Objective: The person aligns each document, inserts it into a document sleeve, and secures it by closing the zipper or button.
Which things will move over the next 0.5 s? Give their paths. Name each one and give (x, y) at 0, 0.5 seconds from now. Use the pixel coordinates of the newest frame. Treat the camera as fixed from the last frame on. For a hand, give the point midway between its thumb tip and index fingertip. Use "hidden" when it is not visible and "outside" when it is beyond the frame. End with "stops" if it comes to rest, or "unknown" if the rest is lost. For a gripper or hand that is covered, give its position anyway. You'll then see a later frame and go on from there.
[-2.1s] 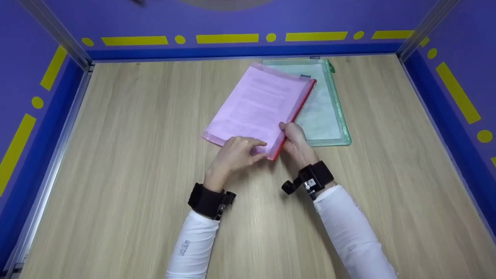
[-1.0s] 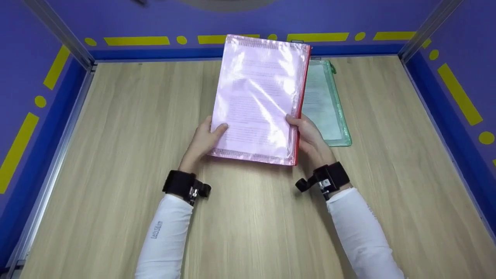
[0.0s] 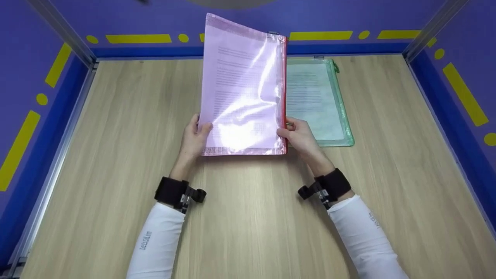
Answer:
pink zipper document sleeve with papers: (244, 91) (230, 100)
left hand: (212, 122) (200, 126)
right hand: (280, 128) (265, 133)

